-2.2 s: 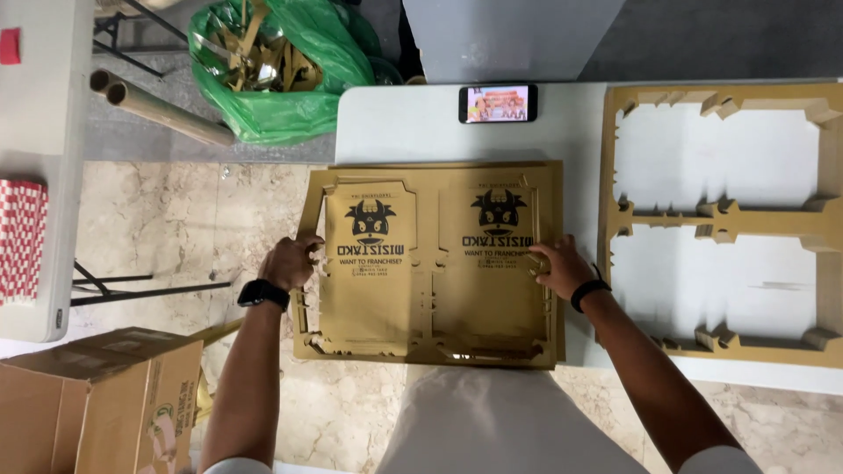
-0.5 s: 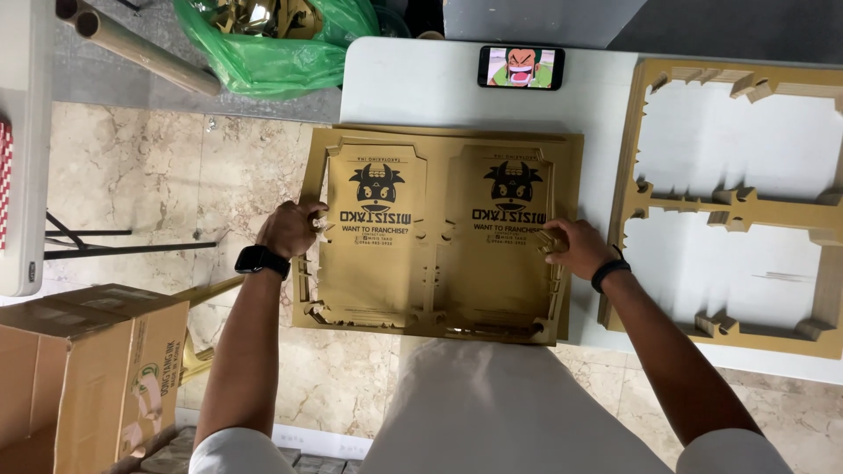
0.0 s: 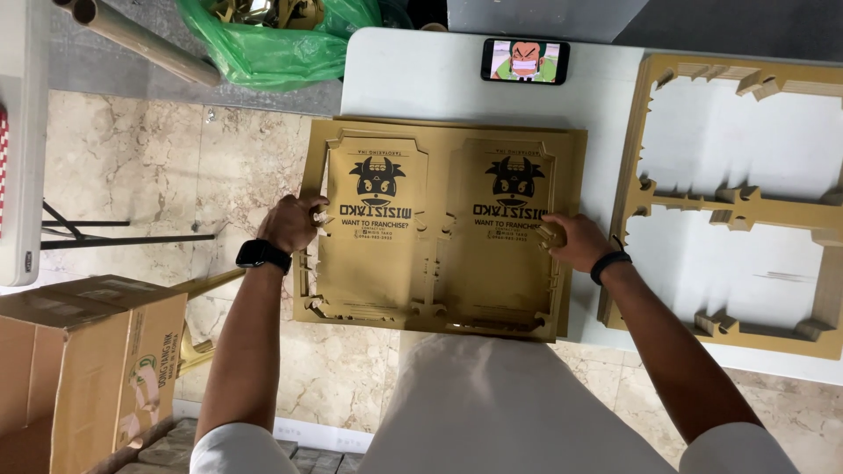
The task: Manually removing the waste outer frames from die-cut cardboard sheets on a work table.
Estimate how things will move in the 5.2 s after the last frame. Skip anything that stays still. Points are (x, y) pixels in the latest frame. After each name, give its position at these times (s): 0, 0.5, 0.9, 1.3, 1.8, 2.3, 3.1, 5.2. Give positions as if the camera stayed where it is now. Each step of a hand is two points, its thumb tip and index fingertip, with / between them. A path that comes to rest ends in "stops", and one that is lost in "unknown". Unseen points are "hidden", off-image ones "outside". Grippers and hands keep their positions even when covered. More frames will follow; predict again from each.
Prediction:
brown cardboard waste frames: (435, 228) (436, 228) (436, 228) (438, 230) (432, 230) (424, 233) (337, 244) (391, 261)
left hand: (317, 228)/(329, 206) (315, 231)/(328, 210) (314, 233)/(328, 209) (315, 235)/(329, 210) (316, 232)/(330, 209) (320, 236)/(330, 211) (313, 233)/(320, 209) (169, 266)/(172, 231)
right hand: (550, 247)/(545, 219) (549, 248)/(549, 220) (557, 248)/(555, 221) (554, 246)/(550, 218) (549, 249)/(548, 219) (553, 257)/(544, 222) (352, 360)/(282, 304) (598, 186)/(592, 128)

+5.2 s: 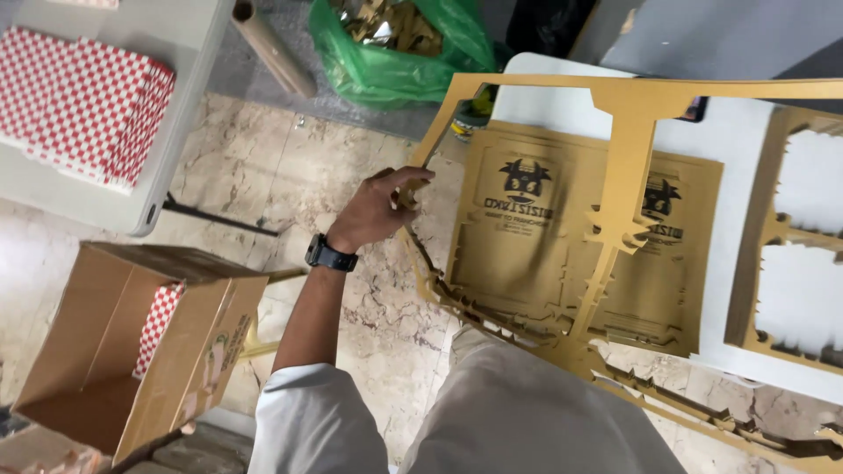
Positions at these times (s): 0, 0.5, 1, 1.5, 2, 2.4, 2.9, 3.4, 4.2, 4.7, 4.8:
brown cardboard waste frames: (616, 230) (835, 393) outside outside outside outside outside outside outside outside outside
left hand: (416, 204)/(438, 170) (631, 299)/(680, 263) outside outside outside outside outside outside outside outside outside

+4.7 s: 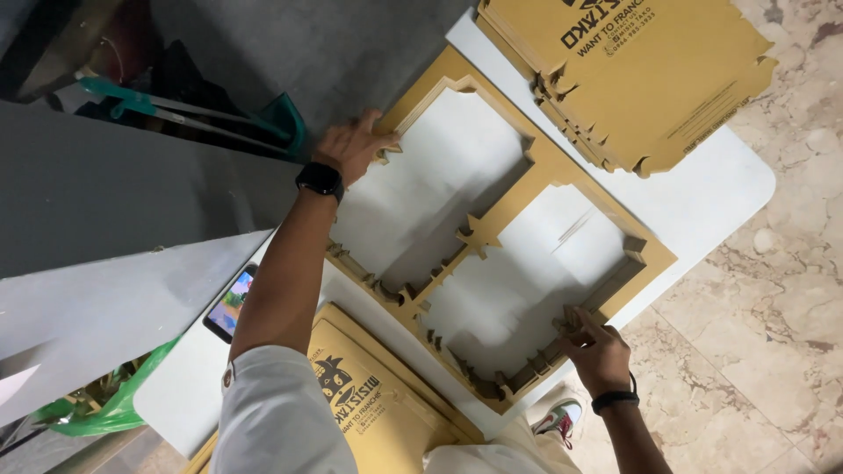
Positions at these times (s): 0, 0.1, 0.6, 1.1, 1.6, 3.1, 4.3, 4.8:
brown cardboard waste frames: (481, 236) (481, 233) (480, 236) (482, 235) (482, 235) (482, 236) (483, 241) (482, 214)
left hand: (359, 150)/(396, 137) (363, 153)/(396, 140) (361, 162)/(383, 111) (320, 230)/(303, 218) (314, 223)/(301, 204) (319, 223)/(317, 220) outside unknown
right hand: (560, 342)/(576, 307) (562, 342)/(576, 308) (557, 336)/(573, 309) (558, 335)/(572, 309) (557, 337)/(571, 309) (553, 356)/(585, 310) (556, 226)/(530, 197) (537, 189)/(511, 168)

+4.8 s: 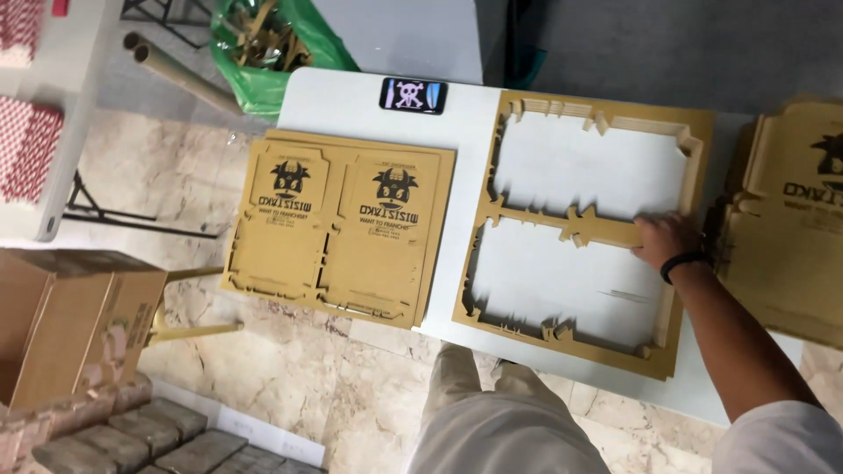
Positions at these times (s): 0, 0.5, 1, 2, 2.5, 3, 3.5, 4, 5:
brown cardboard waste frames: (329, 232) (329, 232) (329, 232) (335, 228) (354, 225) (353, 232) (347, 229) (344, 214) (336, 220)
right hand: (632, 251)/(635, 223) (624, 250)/(635, 231) (614, 256)/(629, 208) (407, 283)/(408, 273) (364, 303)/(371, 294) (391, 266)/(399, 252) (411, 254)/(412, 219) (409, 253)/(410, 226) (406, 241)/(409, 218)

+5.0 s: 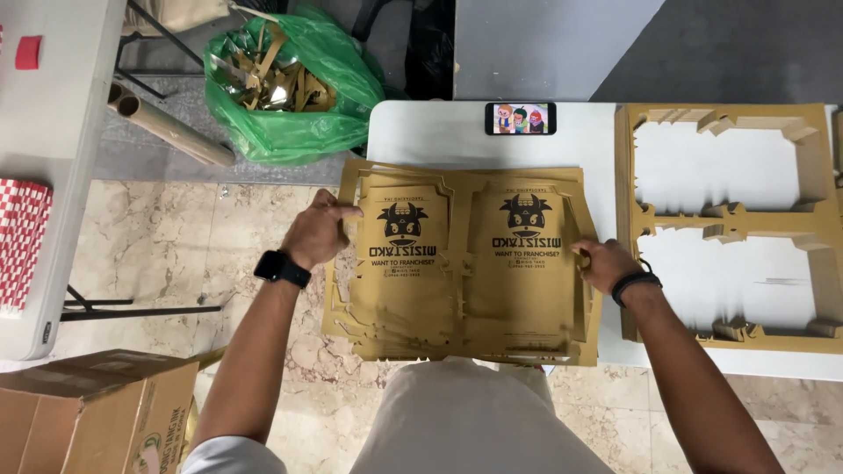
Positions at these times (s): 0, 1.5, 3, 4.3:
brown cardboard waste frames: (461, 263) (502, 219) (486, 224) (466, 273)
left hand: (342, 242)/(361, 217) (301, 240)/(310, 200) (302, 214)/(329, 173) (362, 284)/(362, 240)
right hand: (584, 272)/(573, 247) (739, 259)/(745, 213) (701, 289)/(714, 241) (570, 284)/(562, 259)

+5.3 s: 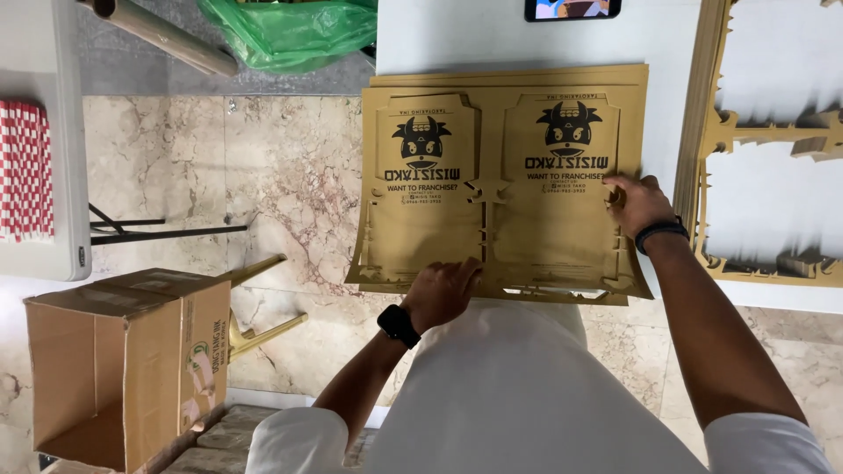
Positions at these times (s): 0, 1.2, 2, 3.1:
left hand: (476, 280)/(475, 269) (421, 250)/(429, 229) (377, 201)/(386, 172) (344, 148)/(372, 132)
right hand: (612, 207)/(607, 181) (612, 204)/(606, 180) (615, 203)/(612, 178) (714, 239)/(713, 193)

